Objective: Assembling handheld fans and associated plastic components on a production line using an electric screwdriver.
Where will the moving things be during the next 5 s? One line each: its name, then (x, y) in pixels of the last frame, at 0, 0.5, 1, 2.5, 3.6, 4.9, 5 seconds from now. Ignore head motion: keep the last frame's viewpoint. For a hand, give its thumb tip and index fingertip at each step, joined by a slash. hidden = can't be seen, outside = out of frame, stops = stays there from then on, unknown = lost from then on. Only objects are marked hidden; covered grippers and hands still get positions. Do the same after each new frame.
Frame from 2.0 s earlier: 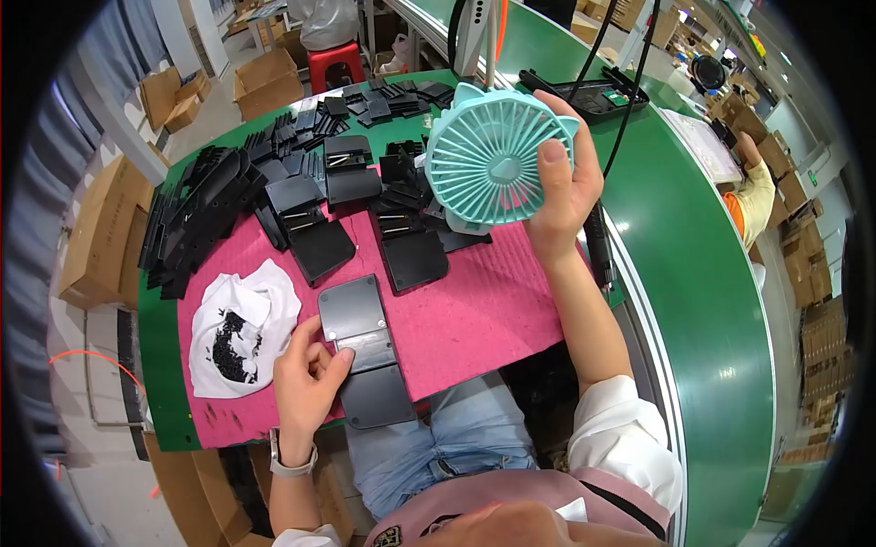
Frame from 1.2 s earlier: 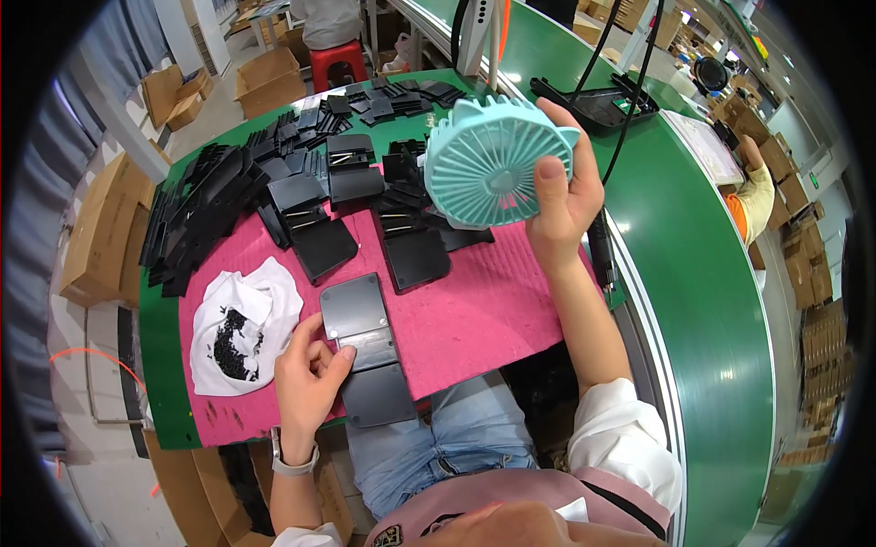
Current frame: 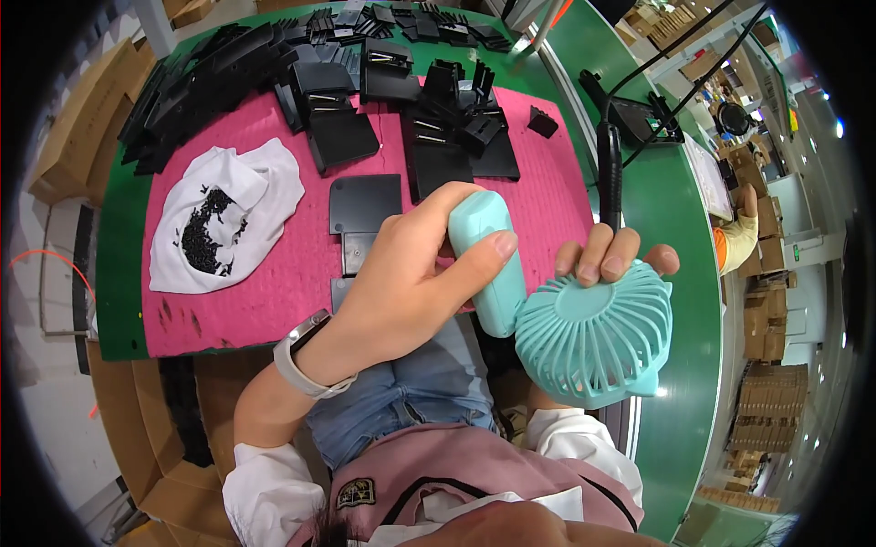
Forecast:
teal handheld fan: (564, 315) (541, 295) (545, 291) (520, 47) stops
black plastic base with cover: (360, 250) (360, 250) (360, 250) (360, 250) (366, 261) (117, 371) (117, 385)
left hand: (515, 237)/(499, 221) (486, 211)/(475, 208) (480, 198)/(476, 203) (344, 213)/(343, 212) (277, 174)/(280, 166) (96, 359)/(106, 336) (99, 384)/(105, 362)
right hand: (663, 299)/(673, 256) (620, 281)/(636, 233) (616, 291)/(626, 229) (522, 45)/(535, 24) (380, 270)/(333, 256) (393, 177)/(382, 172) (378, 196)/(371, 189)

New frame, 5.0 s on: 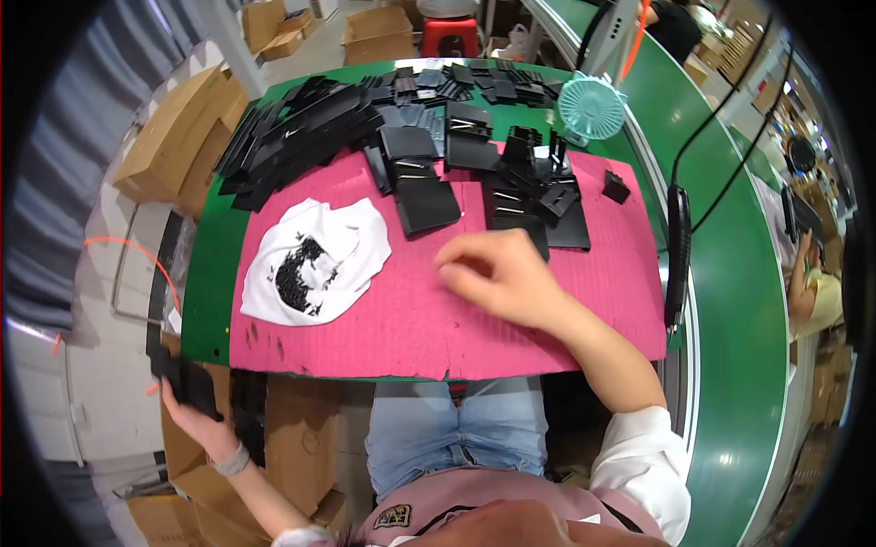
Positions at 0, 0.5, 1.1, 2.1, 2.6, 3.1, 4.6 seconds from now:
black plastic base plate: (469, 134) (469, 134) (407, 162) (412, 202) (394, 194) (455, 217) (462, 225)
small black plastic bracket: hidden hidden hidden (536, 151) (544, 159) (546, 205) (468, 219)
left hand: (169, 377)/(180, 360) (196, 419)/(200, 412) (379, 157)/(411, 164) (368, 191)/(425, 158) (343, 186)/(405, 149) (399, 209)/(441, 176) (449, 231)/(427, 192)
right hand: (454, 265)/(448, 258) (471, 184)/(463, 157) (434, 242)/(414, 211) (549, 149)/(542, 134) (561, 156)/(550, 146) (559, 182)/(552, 166) (479, 243)/(465, 229)

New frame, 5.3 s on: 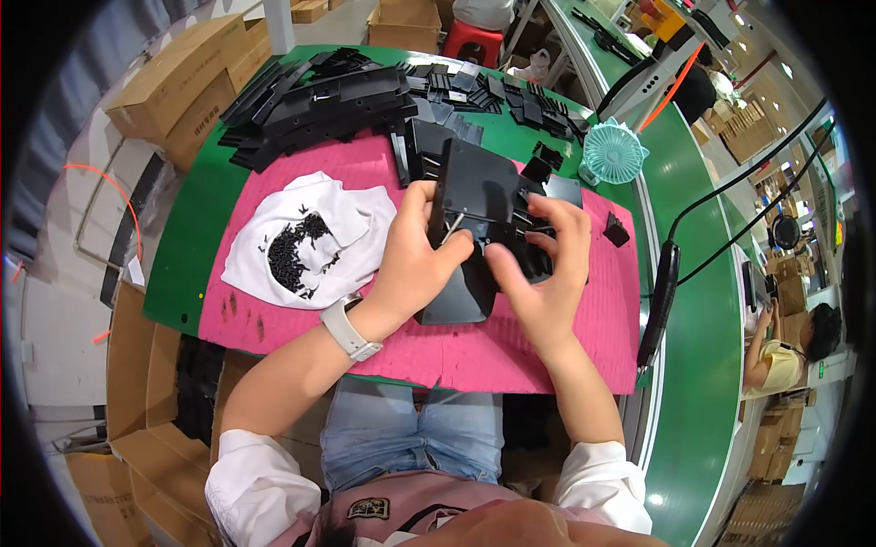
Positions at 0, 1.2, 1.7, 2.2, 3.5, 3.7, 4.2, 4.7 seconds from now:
black plastic base plate: (469, 232) (470, 304) (457, 259) (469, 259) (470, 259) (474, 258) stops
small black plastic bracket: (486, 241) (474, 307) (454, 259) (463, 261) (457, 271) (462, 270) (462, 269) hidden
thin metal pin: (453, 228) (490, 318) (486, 255) hidden (467, 259) stops
thin metal pin: hidden (486, 330) (477, 280) (471, 279) hidden hidden hidden hidden
left hand: (468, 233)/(454, 195) (484, 269)/(502, 268) (444, 213)/(475, 220) (465, 218)/(479, 233) (447, 226)/(470, 239) (454, 226)/(471, 243) (450, 227)/(460, 252) (457, 230)/(455, 262)
right hand: (499, 245)/(528, 209) (513, 261)/(509, 229) (503, 269)/(506, 257) (494, 283)/(494, 266) (487, 277)/(497, 269) (488, 276)/(497, 262) (489, 276)/(495, 261) (493, 281)/(500, 271)

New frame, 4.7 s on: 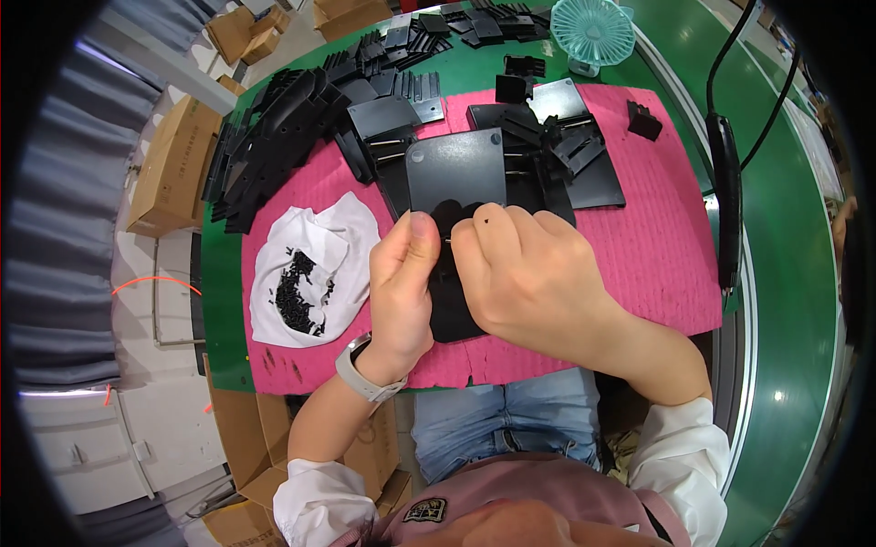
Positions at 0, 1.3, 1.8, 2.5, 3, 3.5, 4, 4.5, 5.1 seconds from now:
black plastic base plate: (452, 232) (442, 230) (444, 232) (446, 231) (457, 234) (459, 234) (455, 234) (442, 238) (469, 253)
small black plastic bracket: hidden (443, 242) (444, 243) (441, 242) hidden hidden hidden (449, 233) (480, 250)
thin metal pin: (448, 241) (450, 222) (450, 224) (450, 227) (452, 241) (451, 232) (450, 225) (449, 218) (481, 235)
thin metal pin: hidden (458, 256) (459, 256) (455, 250) (447, 272) (449, 272) (451, 271) (453, 246) (483, 260)
left hand: (415, 215)/(431, 250) (392, 197)/(433, 203) (401, 200)/(437, 204) (402, 197)/(427, 226) (422, 209)/(435, 252) (432, 211)/(435, 264) (436, 207)/(437, 260) (410, 194)/(438, 198) (458, 203)/(463, 201)
right hand: (488, 254)/(488, 241) (491, 262)/(492, 243) (486, 250)/(493, 237) (485, 255)/(489, 245) (489, 282)/(502, 274) (489, 291)/(505, 284) (480, 279)/(494, 270) (533, 161)/(547, 142) (444, 124)/(413, 94)

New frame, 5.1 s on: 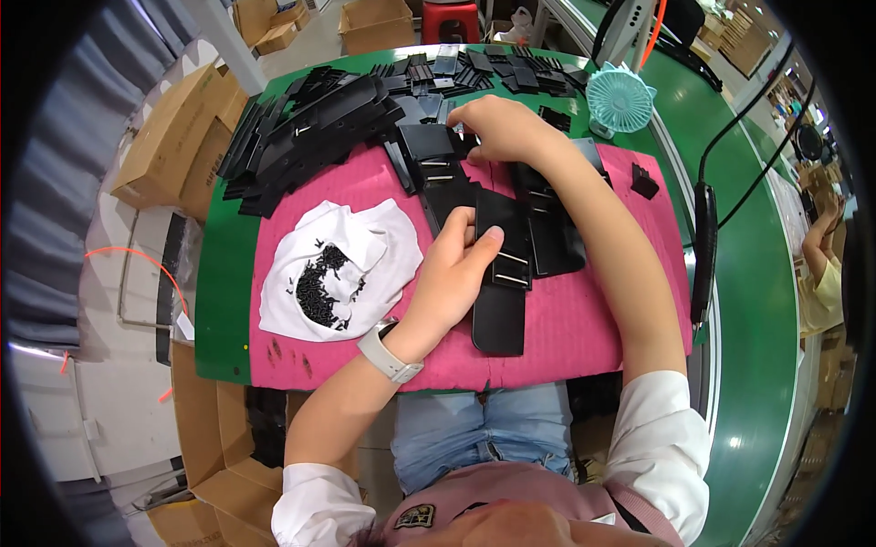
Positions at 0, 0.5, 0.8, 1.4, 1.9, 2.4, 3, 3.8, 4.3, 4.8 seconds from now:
black plastic base plate: (502, 271) (488, 254) (484, 227) (493, 229) (475, 299) (467, 302) stops
small black plastic bracket: (509, 269) (495, 252) (482, 235) hidden hidden hidden hidden hidden hidden hidden
black rectangular cover plate: (463, 139) (531, 190) (524, 209) (502, 229) (486, 264) (471, 295) stops
thin metal pin: (512, 257) (499, 239) hidden hidden hidden hidden hidden hidden hidden hidden
thin metal pin: (511, 279) (497, 264) (491, 244) hidden hidden hidden hidden hidden hidden hidden
black electric screwdriver: (704, 252) (704, 252) (704, 252) (704, 252) (704, 252) (704, 252) (702, 237) (682, 283) (649, 299) (642, 261)
tiny black screw: hidden hidden hidden hidden hidden hidden hidden (484, 262) (464, 292) (494, 325)
left hand: (499, 227)/(499, 225) (476, 214)/(481, 201) (462, 204)/(460, 184) (478, 211)/(467, 180) (491, 271)/(480, 233) (325, 270)/(318, 268) (327, 242)/(318, 243) (472, 258)/(482, 259) (485, 284)/(487, 270) (436, 261)/(434, 246)
right hand: (478, 154)/(454, 121) (534, 216)/(520, 163) (526, 206)/(518, 179) (510, 223)/(506, 199) (513, 235)/(516, 225) (645, 202)/(647, 198) (687, 246)/(706, 231) (792, 311)/(746, 154) (757, 342)/(705, 222) (720, 263)/(639, 181)

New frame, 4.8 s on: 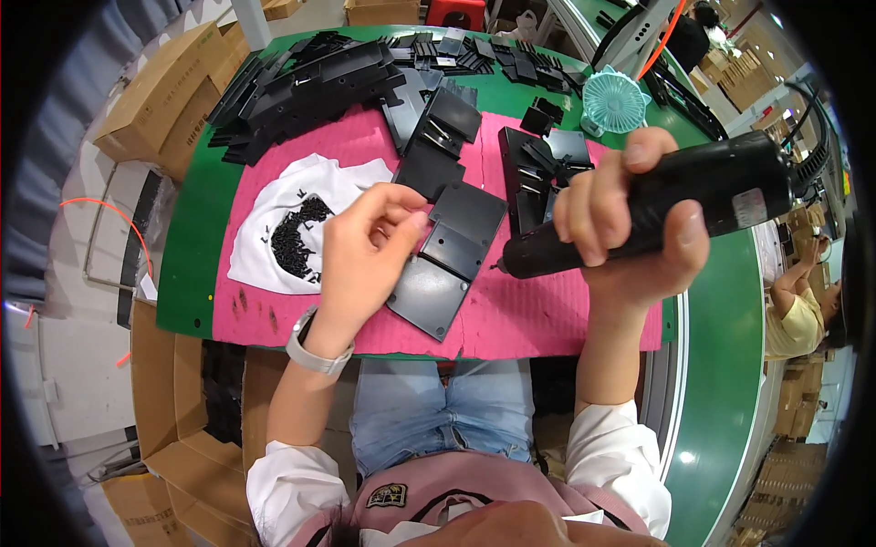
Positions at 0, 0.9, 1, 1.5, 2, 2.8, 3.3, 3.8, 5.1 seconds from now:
black electric screwdriver: (643, 205) (603, 198) (605, 196) (632, 215) (610, 198) (564, 169) (493, 137) (503, 136) (617, 215)
left hand: (421, 221)/(421, 206) (428, 246)/(426, 234) (430, 246)/(427, 234) (438, 243)/(442, 230) (449, 265)/(452, 256) (435, 231)/(426, 227) (432, 236)/(428, 233) (431, 236)/(427, 233) (431, 234)/(416, 225)
right hand: (709, 220)/(638, 145) (531, 236)/(528, 190) (522, 239)/(523, 194) (744, 212)/(687, 138) (703, 181)/(632, 125) (539, 165)/(505, 118) (429, 170)/(445, 142) (436, 168)/(445, 140) (558, 245)/(528, 155)

